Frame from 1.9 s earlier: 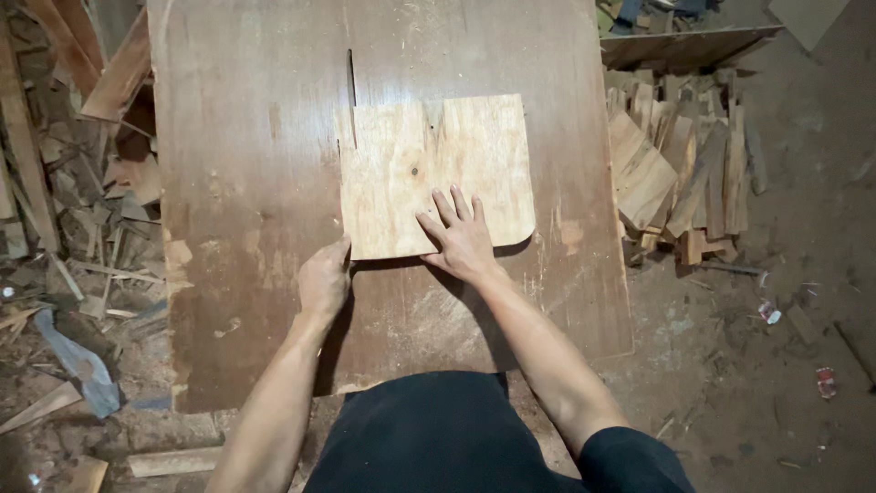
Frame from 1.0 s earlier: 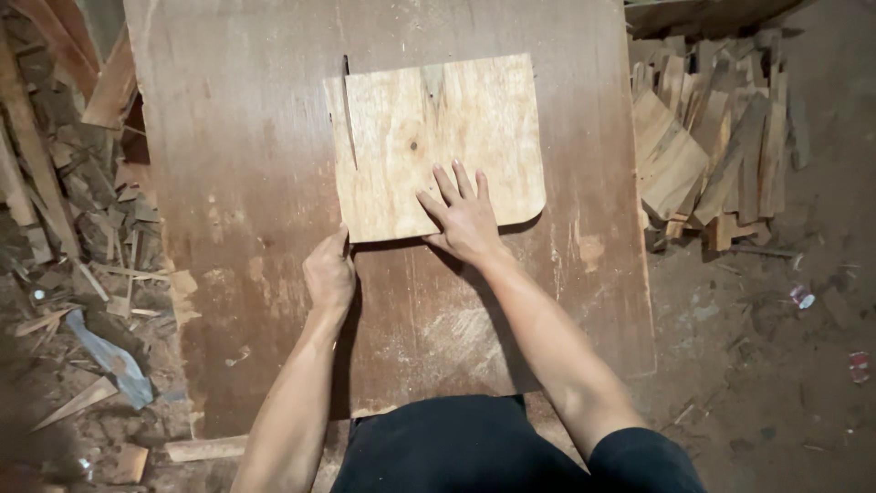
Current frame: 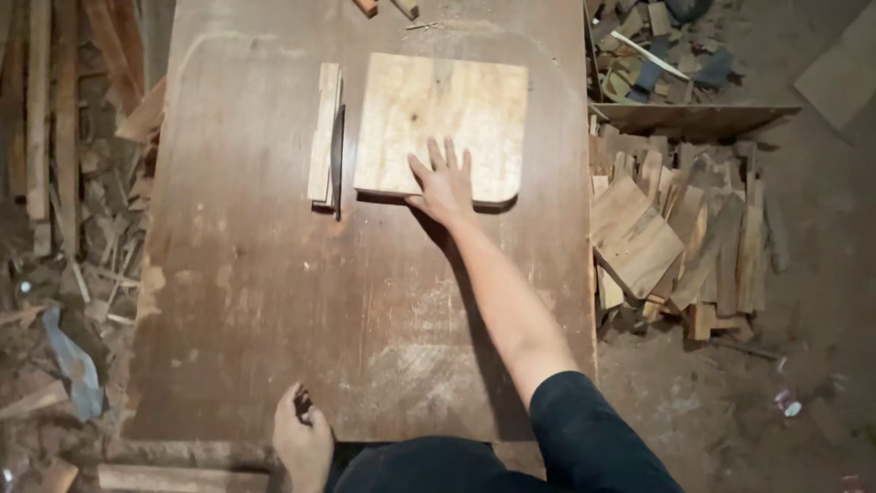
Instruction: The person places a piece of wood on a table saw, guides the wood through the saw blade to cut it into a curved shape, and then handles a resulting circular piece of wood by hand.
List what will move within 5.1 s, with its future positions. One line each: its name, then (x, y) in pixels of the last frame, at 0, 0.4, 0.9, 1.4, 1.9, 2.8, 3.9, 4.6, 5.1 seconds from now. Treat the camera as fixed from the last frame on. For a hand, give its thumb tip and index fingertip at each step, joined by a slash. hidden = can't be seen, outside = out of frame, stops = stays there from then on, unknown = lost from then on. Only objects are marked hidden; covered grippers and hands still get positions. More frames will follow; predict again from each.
light plywood board: (441, 129) (457, 271) (436, 343) (274, 326) (305, 283) (266, 325) (264, 314) (264, 305) (266, 295)
narrow plywood offcut strip: (324, 134) (324, 134) (324, 134) (324, 134) (343, 125) hidden hidden hidden hidden
left hand: (310, 411)/(297, 387) (343, 354)/(333, 343) (325, 350)/(330, 336) (213, 369)/(227, 349) (228, 288)/(241, 270) (307, 435)/(321, 426) (255, 414)/(240, 340) (254, 399)/(240, 327) (253, 389)/(241, 317)
right hand: (408, 203)/(409, 155) (436, 345)/(449, 305) (515, 415)/(533, 406) (275, 414)/(275, 415) (291, 399)/(290, 398) (352, 422)/(348, 368) (358, 399)/(361, 363) (355, 393)/(359, 356) (355, 385)/(361, 348)

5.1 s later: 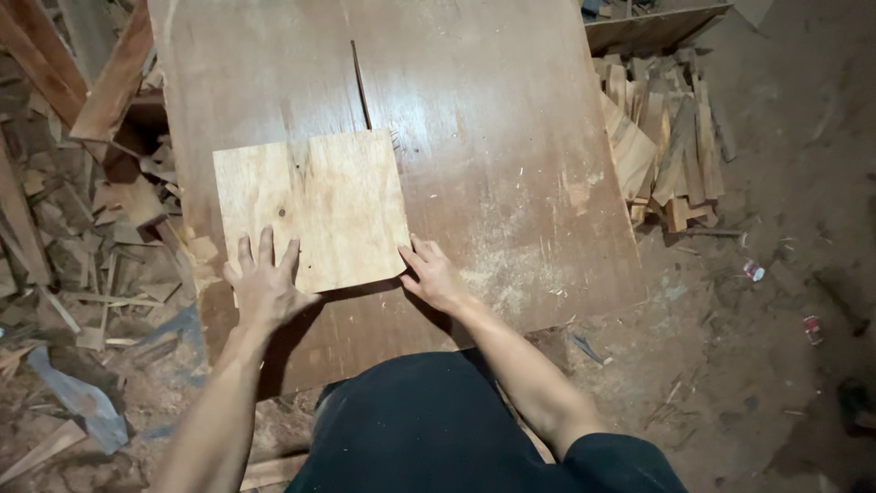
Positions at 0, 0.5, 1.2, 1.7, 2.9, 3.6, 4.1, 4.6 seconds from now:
light plywood board: (312, 215) (308, 204) (310, 197) (303, 172) (298, 126) (225, 142) (309, 289) (408, 299)
left hand: (316, 302)/(294, 239) (317, 291)/(293, 233) (316, 286)/(294, 225) (345, 254)/(328, 198) (330, 204)/(320, 154) (284, 213)/(260, 163) (212, 251)/(191, 230) (342, 346)/(329, 349)
right hand: (403, 279)/(402, 245) (401, 267)/(400, 235) (398, 258)/(400, 229) (394, 230)/(393, 204) (464, 205)/(475, 189) (423, 311)/(436, 290) (373, 372)/(399, 349) (480, 343)/(507, 327)

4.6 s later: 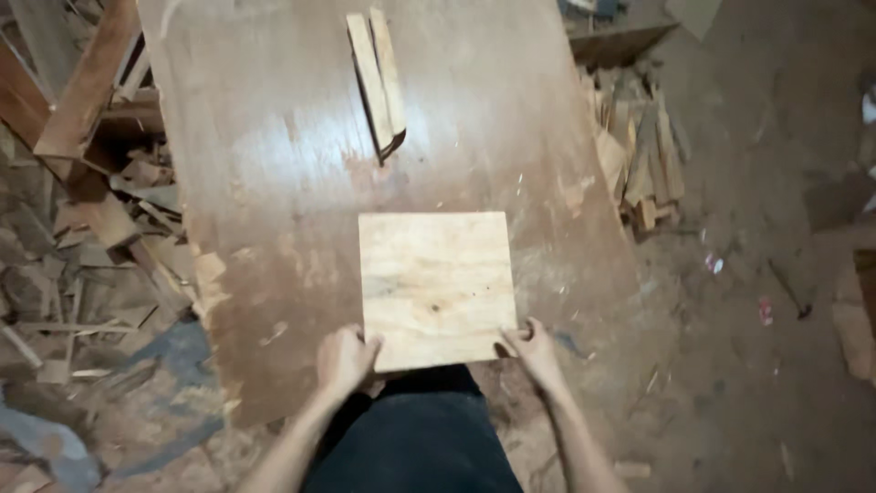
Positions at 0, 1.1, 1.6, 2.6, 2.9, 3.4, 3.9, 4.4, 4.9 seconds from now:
light plywood board: (437, 289) (474, 39) (512, 214) (451, 210) (435, 196) (429, 183) (430, 182) (426, 169) (438, 188)
left hand: (379, 333)/(364, 339) (433, 332)/(433, 329) (477, 319)/(484, 334) (487, 253)/(485, 264) (474, 239)/(475, 250) (466, 228)/(470, 242) (466, 228)/(469, 239) (456, 218)/(455, 232) (456, 238)/(461, 258)
right hand: (504, 329)/(526, 315) (528, 54)/(546, 23) (578, 182)/(571, 173) (478, 163)/(484, 133) (463, 150)/(469, 120) (456, 138)/(464, 110) (459, 136)/(465, 109) (461, 128)/(471, 104) (474, 151)/(488, 129)

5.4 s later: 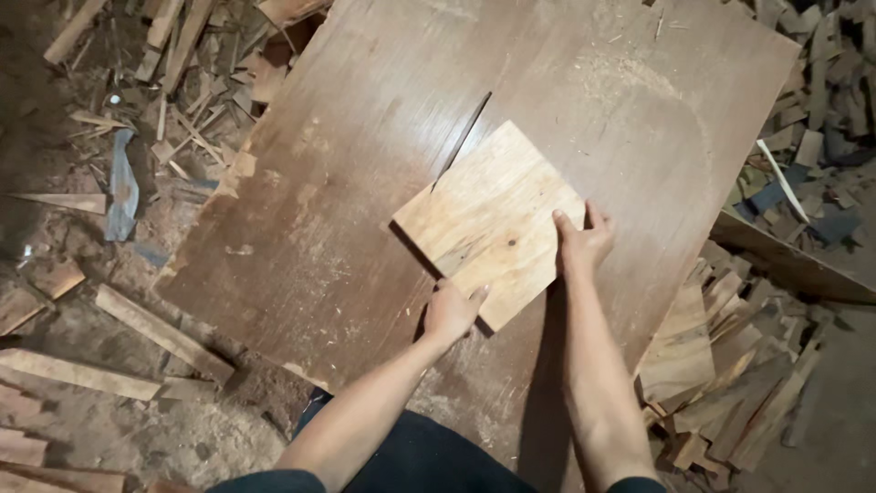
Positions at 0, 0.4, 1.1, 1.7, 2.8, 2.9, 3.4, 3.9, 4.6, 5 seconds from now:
light plywood board: (490, 225) (492, 213) (506, 212) (482, 248) (493, 251) (491, 250) (499, 237) (497, 228) (489, 219) (495, 238)
left hand: (484, 289)/(447, 289) (484, 275)/(447, 278) (487, 275)/(445, 267) (494, 362)/(466, 314) (470, 349)/(465, 310) (461, 352)/(458, 312) (443, 317)/(452, 282) (430, 311)/(446, 268) (427, 298)/(439, 257) (422, 311)/(435, 264)
right hand: (557, 211)/(589, 201) (558, 205)/(591, 196) (571, 208)/(606, 200) (549, 292)/(549, 246) (543, 306)/(555, 267) (538, 308)/(552, 270) (528, 308)/(550, 270) (520, 299)/(544, 264) (512, 289)/(538, 254) (502, 309)/(529, 278)

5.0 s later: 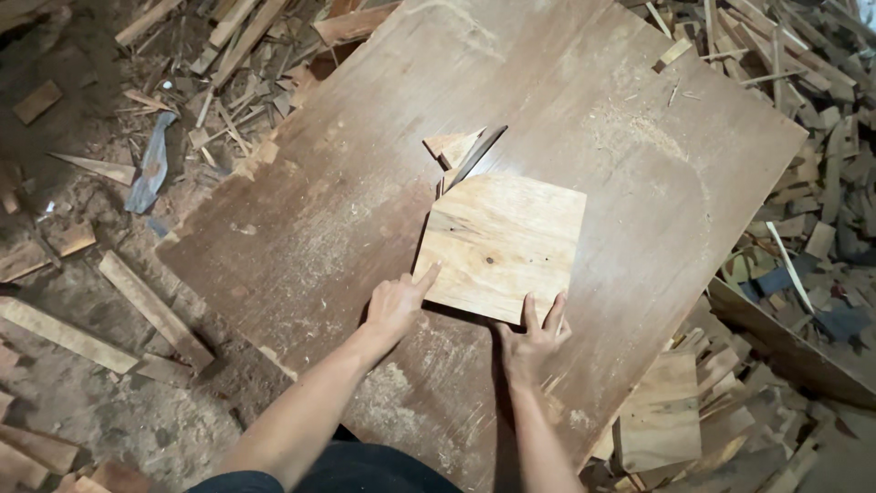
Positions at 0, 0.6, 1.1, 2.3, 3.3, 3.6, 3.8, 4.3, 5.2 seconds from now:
light plywood board: (501, 249) (503, 255) (504, 244) (492, 252) (501, 260) (494, 256) (496, 257) (507, 231) (499, 263)
left hand: (417, 306)/(439, 262) (408, 294)/(430, 264) (403, 261)/(426, 238) (465, 290)/(459, 323) (460, 289)/(449, 321) (474, 310)/(453, 336) (473, 311)/(450, 333) (487, 283)/(464, 311) (498, 373)/(469, 313)
right hand: (495, 322)/(528, 294) (489, 331)/(521, 304) (474, 308)/(509, 292) (507, 344)/(516, 289) (490, 352)/(513, 303) (480, 349)/(503, 299) (474, 347)/(504, 301) (489, 321)/(515, 275) (555, 319)/(568, 265)

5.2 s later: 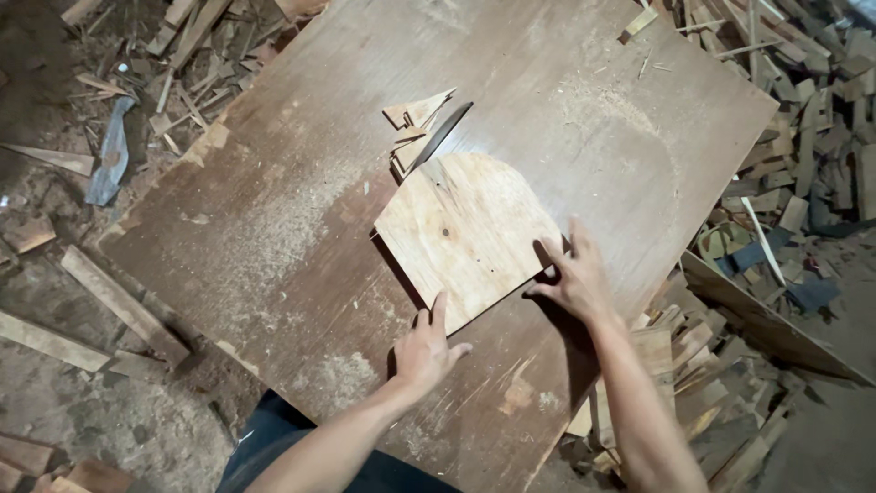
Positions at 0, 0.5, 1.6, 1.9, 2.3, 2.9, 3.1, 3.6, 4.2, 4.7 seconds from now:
light plywood board: (468, 238) (468, 248) (467, 242) (473, 228) (493, 207) (468, 227) (470, 219) (464, 239) (480, 218) (470, 227)
left hand: (469, 350)/(438, 290) (435, 349)/(437, 301) (407, 325)/(423, 284) (411, 305)/(428, 270) (433, 273)/(445, 245) (394, 293)/(414, 265) (396, 280)/(418, 252) (385, 308)/(408, 269) (394, 256)/(421, 231) (380, 268)/(411, 242)
right hand: (527, 293)/(539, 238) (513, 309)/(530, 260) (490, 311)/(520, 272) (494, 299)/(527, 263) (509, 281)/(542, 246) (478, 302)/(513, 270) (477, 294)/(512, 263) (469, 313)/(505, 284) (466, 290)/(507, 271) (458, 301)/(496, 278)

